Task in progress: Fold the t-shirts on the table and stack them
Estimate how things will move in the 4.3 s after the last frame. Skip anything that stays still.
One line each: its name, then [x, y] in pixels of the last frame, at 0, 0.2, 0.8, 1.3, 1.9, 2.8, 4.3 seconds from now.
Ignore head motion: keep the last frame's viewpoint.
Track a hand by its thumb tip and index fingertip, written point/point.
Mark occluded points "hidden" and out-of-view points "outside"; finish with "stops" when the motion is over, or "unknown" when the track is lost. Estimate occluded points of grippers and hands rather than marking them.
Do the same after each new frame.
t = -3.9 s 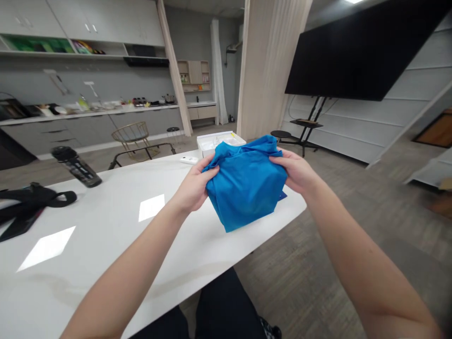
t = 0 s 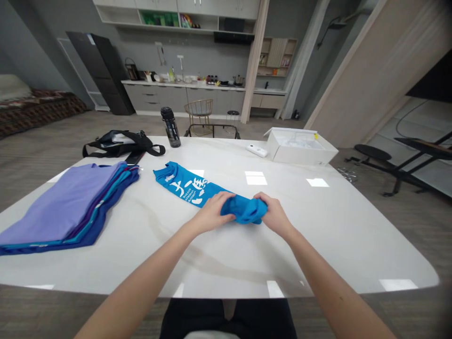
bright blue t-shirt: [208, 193] [219, 216] [235, 214] [222, 227] [225, 232] [224, 241] [222, 230]
left hand: [232, 212]/[236, 198] [223, 220]/[233, 209] [244, 211]/[248, 208] [215, 226]/[214, 229] [228, 186]/[231, 184] [226, 187]/[226, 187] [188, 183]/[187, 180]
right hand: [257, 211]/[252, 206] [264, 247]/[251, 242] [249, 267]/[237, 251] [225, 230]/[224, 227] [243, 202]/[247, 198] [247, 204]/[240, 195] [253, 203]/[251, 201]

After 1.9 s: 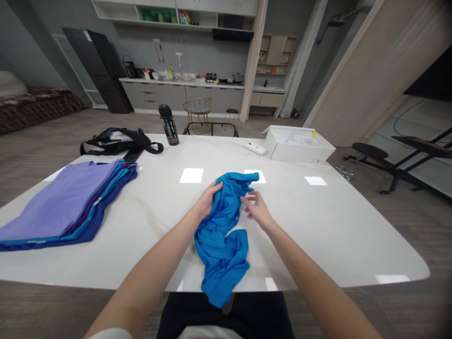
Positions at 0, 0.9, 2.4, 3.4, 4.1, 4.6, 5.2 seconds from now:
bright blue t-shirt: [222, 228] [221, 238] [220, 227] [217, 225] [224, 224] [224, 226] [225, 218]
left hand: [225, 183]/[229, 181] [224, 184]/[224, 184] [185, 180]/[185, 177] [204, 206]/[202, 193] [201, 179]/[203, 177] [200, 193]/[195, 190] [198, 168]/[194, 164]
right hand: [240, 198]/[244, 195] [244, 201]/[237, 192] [250, 200]/[248, 198] [267, 195]/[269, 199] [251, 186]/[252, 181] [249, 191]/[253, 190] [253, 168]/[254, 170]

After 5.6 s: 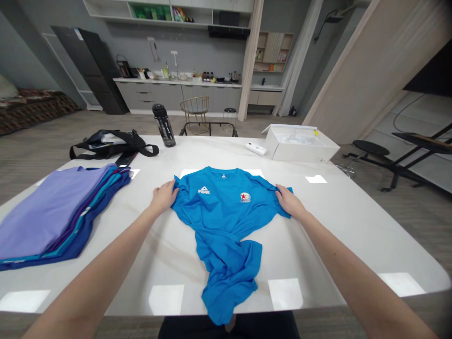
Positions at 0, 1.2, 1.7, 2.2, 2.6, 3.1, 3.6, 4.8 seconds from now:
bright blue t-shirt: [226, 226] [224, 220] [222, 212] [222, 200] [222, 196] [223, 199] [222, 199] [222, 192]
left hand: [178, 187]/[178, 180] [210, 173]/[204, 168] [205, 162]/[204, 158] [202, 149]/[201, 149] [201, 160]/[199, 154] [171, 165]/[166, 168] [170, 161]/[165, 161] [217, 228]/[223, 223]
right hand: [275, 191]/[274, 185] [233, 173]/[240, 167] [233, 162]/[236, 158] [237, 151]/[238, 151] [246, 155]/[248, 155] [271, 167]/[274, 170] [274, 165]/[277, 165] [240, 224]/[238, 218]

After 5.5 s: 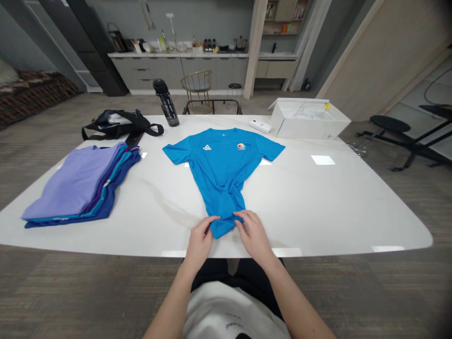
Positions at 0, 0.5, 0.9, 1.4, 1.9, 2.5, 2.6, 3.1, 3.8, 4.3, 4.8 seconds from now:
bright blue t-shirt: [223, 171] [224, 171] [223, 170] [224, 172] [225, 183] [227, 188] [226, 188] [226, 190] [227, 196] stops
left hand: [214, 225]/[221, 218] [210, 221]/[204, 204] [196, 224]/[206, 213] [200, 221]/[203, 219] [146, 233]/[151, 227] [148, 252]/[154, 246] [146, 253]/[152, 247] [155, 254]/[161, 245] [199, 205]/[198, 189] [192, 148]/[184, 144] [191, 141]/[185, 138]
right hand: [238, 222]/[233, 215] [250, 217]/[247, 215] [246, 221]/[246, 217] [263, 217]/[256, 216] [308, 226]/[302, 223] [310, 245]/[302, 240] [310, 247]/[302, 241] [301, 251]/[298, 249] [262, 203]/[265, 191] [261, 147]/[267, 146] [258, 141]/[267, 139]

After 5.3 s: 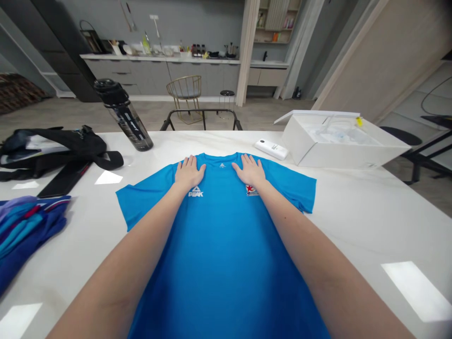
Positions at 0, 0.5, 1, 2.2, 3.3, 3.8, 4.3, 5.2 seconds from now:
left hand: [204, 165]/[195, 157] [197, 159]/[193, 151] [159, 178]/[157, 168] [198, 236]/[193, 213] outside/[174, 316] unknown
right hand: [233, 163]/[242, 155] [239, 156]/[245, 151] [285, 175]/[293, 168] [275, 216]/[279, 200] outside/[277, 318] outside/[292, 321] unknown

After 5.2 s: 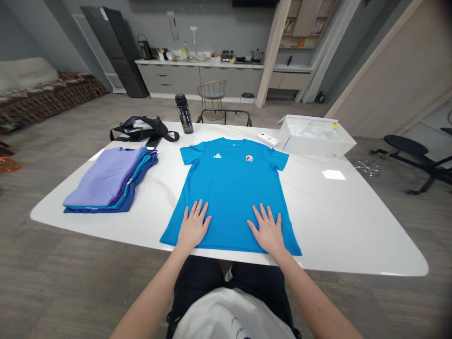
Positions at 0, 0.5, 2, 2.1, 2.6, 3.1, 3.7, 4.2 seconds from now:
left hand: [210, 217]/[208, 203] [209, 220]/[207, 204] [163, 240]/[170, 235] [164, 240]/[170, 234] [161, 245]/[167, 240] [165, 248]/[170, 243] [206, 242]/[208, 229] [211, 192]/[213, 185]
right hand: [249, 221]/[254, 206] [263, 231]/[268, 216] [304, 256]/[305, 253] [299, 254]/[302, 250] [306, 258]/[303, 253] [302, 262]/[300, 259] [274, 247]/[273, 243] [261, 191]/[261, 189]

